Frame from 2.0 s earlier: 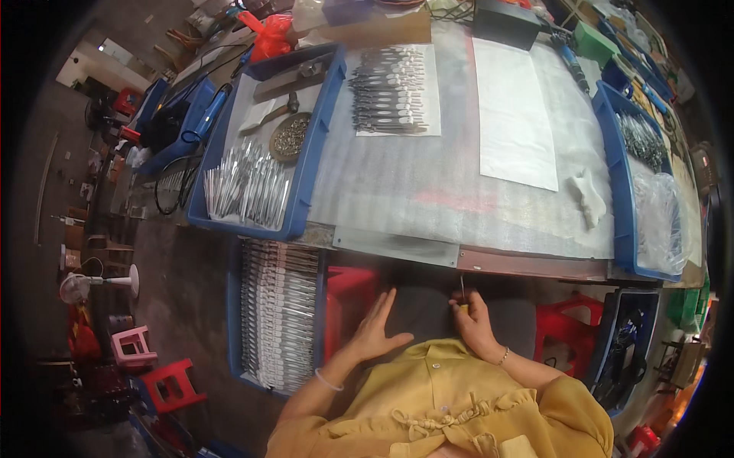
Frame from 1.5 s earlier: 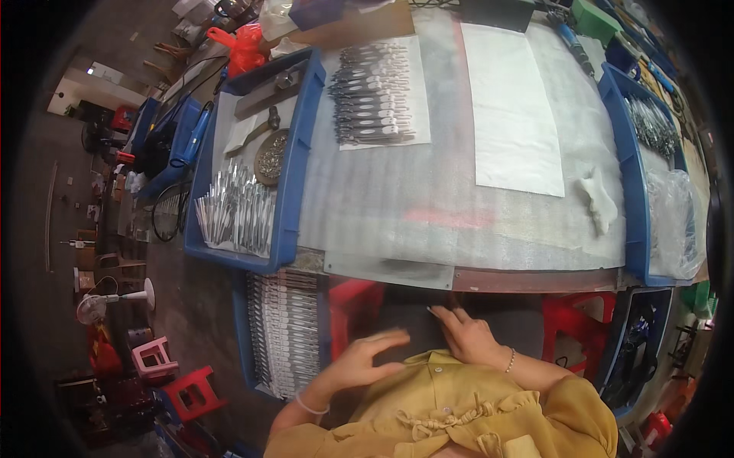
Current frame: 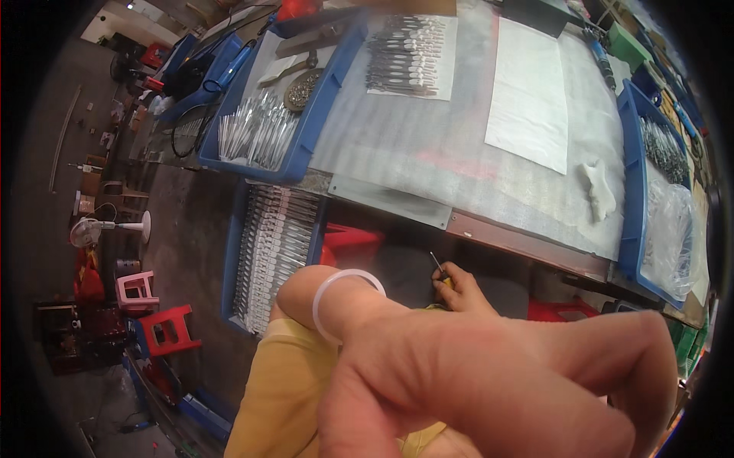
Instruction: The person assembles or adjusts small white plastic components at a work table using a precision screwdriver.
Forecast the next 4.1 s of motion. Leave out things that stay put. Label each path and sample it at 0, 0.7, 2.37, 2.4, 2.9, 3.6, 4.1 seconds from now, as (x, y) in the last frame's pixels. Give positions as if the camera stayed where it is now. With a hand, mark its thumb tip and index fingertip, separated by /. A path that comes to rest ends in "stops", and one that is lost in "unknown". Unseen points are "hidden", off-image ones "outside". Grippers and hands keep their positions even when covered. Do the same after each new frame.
yellow-handled precision screwdriver: (442, 273) (441, 274) (436, 287) (444, 288) (457, 271) (468, 264) (466, 265)
metal drawing compass with white plastic head: hidden hidden (407, 171) (403, 198) (432, 274) (444, 265) (439, 264)
left hand: (425, 415)/(557, 400) (390, 267)/(378, 254) (396, 168)/(400, 155) (396, 208)/(403, 192) (427, 282)/(430, 279) (425, 275)/(405, 225) (418, 271)/(429, 265)
right hand: (437, 284)/(436, 280) (436, 283)/(436, 279) (437, 294)/(434, 280) (434, 301)/(430, 286) (434, 285)/(437, 276) (445, 274)/(445, 264) (441, 273)/(442, 265)

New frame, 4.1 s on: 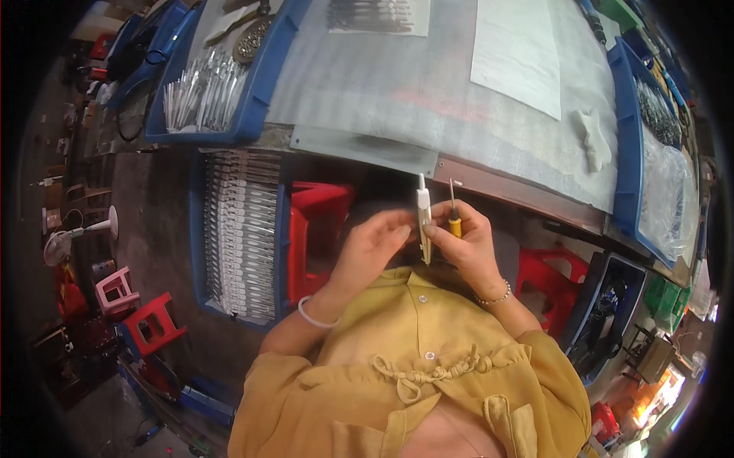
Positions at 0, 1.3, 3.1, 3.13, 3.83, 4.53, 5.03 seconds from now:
yellow-handled precision screwdriver: (454, 218) (461, 218) (422, 232) (422, 232) (425, 232) (438, 235) (426, 228)
metal drawing compass with white plastic head: (424, 218) (390, 236) (399, 228) stops
left hand: (402, 227)/(413, 220) (391, 237)/(402, 252) (404, 229)/(397, 235) (404, 229)/(398, 234) (404, 227)/(403, 240) (405, 225)/(404, 236) (404, 225)/(400, 232)
right hand: (428, 228)/(427, 218) (444, 222)/(441, 212) (430, 253)/(421, 227) (432, 253)/(421, 229) (439, 254)/(431, 230) (448, 239)/(437, 235) (433, 235)/(428, 225)

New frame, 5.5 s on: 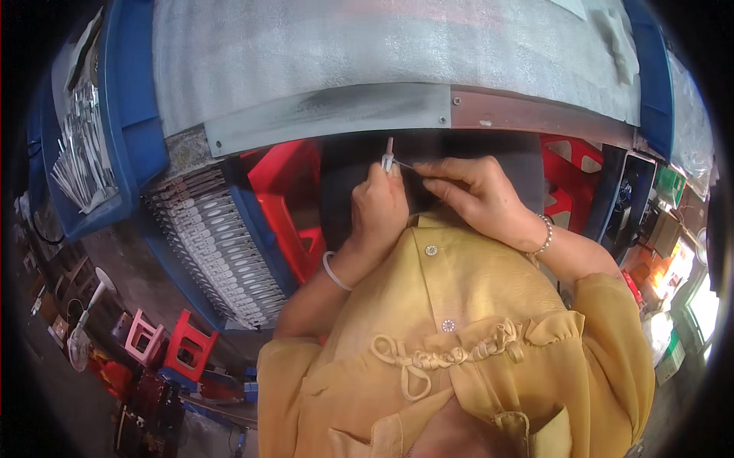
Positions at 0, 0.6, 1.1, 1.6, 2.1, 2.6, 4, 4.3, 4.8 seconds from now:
yellow-handled precision screwdriver: (424, 173) (432, 186) (444, 181) (427, 182) (439, 177) (434, 185) (418, 173) (434, 172) (430, 172)
metal drawing compass with white plastic head: (387, 167) (390, 168) (393, 172) (396, 171) (385, 167) (383, 170) (385, 171) (392, 165) (394, 197)
left hand: (395, 171)/(391, 175) (399, 171)/(401, 185) (403, 175)/(400, 182) (403, 174)/(398, 180) (394, 171)/(385, 172) (393, 171)/(399, 186) (394, 174)/(392, 176) (399, 170)/(392, 171) (410, 204)/(415, 181)
right hand: (432, 185)/(421, 167) (457, 220)/(437, 196) (455, 196)/(440, 177) (455, 209)/(436, 181) (432, 187)/(420, 170) (460, 217)/(446, 190) (435, 193)/(418, 173) (440, 183)/(423, 168) (423, 216)/(414, 205)

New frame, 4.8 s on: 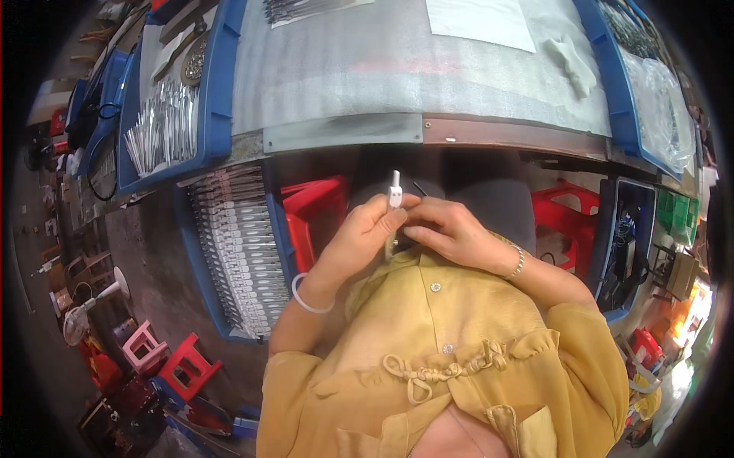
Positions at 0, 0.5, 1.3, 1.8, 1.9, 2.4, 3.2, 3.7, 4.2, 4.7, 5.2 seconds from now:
yellow-handled precision screwdriver: (424, 195) (444, 194) (444, 194) (444, 194) (444, 194) (444, 194) (444, 193) (430, 203) stops
metal drawing compass with white plastic head: (393, 211) (386, 210) (396, 223) (398, 224) (398, 226) (394, 230) (392, 208) (401, 203) (405, 204) (409, 200) (403, 204)
left hand: (404, 214)/(411, 200) (389, 215)/(391, 206) (390, 228)/(391, 217) (393, 229)/(395, 221) (394, 230)/(395, 222) (389, 233)/(392, 228) (391, 209)/(403, 209) (406, 206)/(419, 218) (413, 208)/(419, 221) (408, 203)/(406, 210) (407, 206)/(401, 212)
right hand: (417, 229)/(411, 221) (391, 233)/(395, 241) (389, 247)/(402, 259) (392, 249)/(407, 262) (393, 249)/(408, 262) (391, 254)/(409, 265) (445, 206)/(452, 176) (458, 228)/(441, 204) (459, 219)/(444, 197) (443, 221)/(433, 202) (432, 213)/(421, 196)

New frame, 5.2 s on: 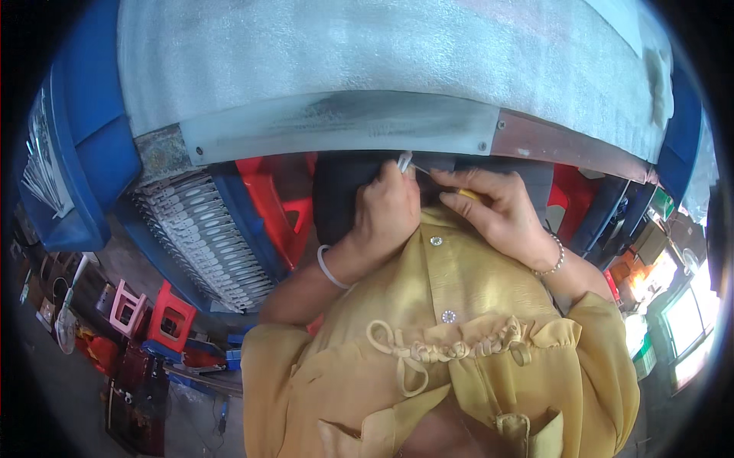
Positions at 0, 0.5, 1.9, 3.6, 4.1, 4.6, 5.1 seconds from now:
yellow-handled precision screwdriver: (456, 189) (459, 199) (438, 180) (461, 190) stops
metal drawing compass with white plastic head: (403, 167) (406, 168) (401, 163) (422, 217) (409, 232) (415, 235) (420, 235)
crumpled white wiping cloth: (658, 89) (658, 89) (658, 89) (501, 233) (453, 261) (473, 277) (495, 271)
left hand: (409, 171)/(399, 176) (415, 173)/(413, 186) (408, 170)/(406, 174) (416, 233)/(407, 222) (404, 241)/(400, 231) (410, 251)/(404, 237) (414, 250)/(408, 235)
right hand: (449, 201)/(435, 174) (482, 226)/(468, 201) (456, 215)/(444, 180) (494, 222)/(515, 185) (453, 242)/(448, 214) (473, 247)/(474, 228) (496, 230)/(507, 203)

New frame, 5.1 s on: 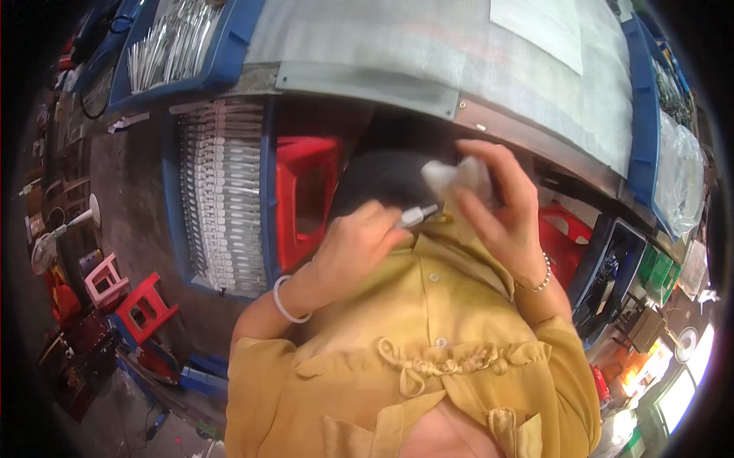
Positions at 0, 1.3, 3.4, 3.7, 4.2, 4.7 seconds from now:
yellow-handled precision screwdriver: (447, 196) (447, 196) hidden hidden (439, 183) hidden
metal drawing compass with white plastic head: (407, 219) (370, 210) (218, 260) hidden hidden hidden
crumpled white wiping cloth: (456, 181) (632, 112) stops
left hand: (401, 233)/(397, 218) (372, 222)/(391, 204) (295, 245)/(280, 236) (292, 248)/(280, 239) (320, 249)/(314, 231) (425, 184)/(426, 131)
right hand: (466, 190)/(464, 146) (523, 127)/(508, 88) (210, 254)/(205, 246) (222, 237)/(215, 230) (464, 188)/(474, 160) (440, 184)/(450, 166)

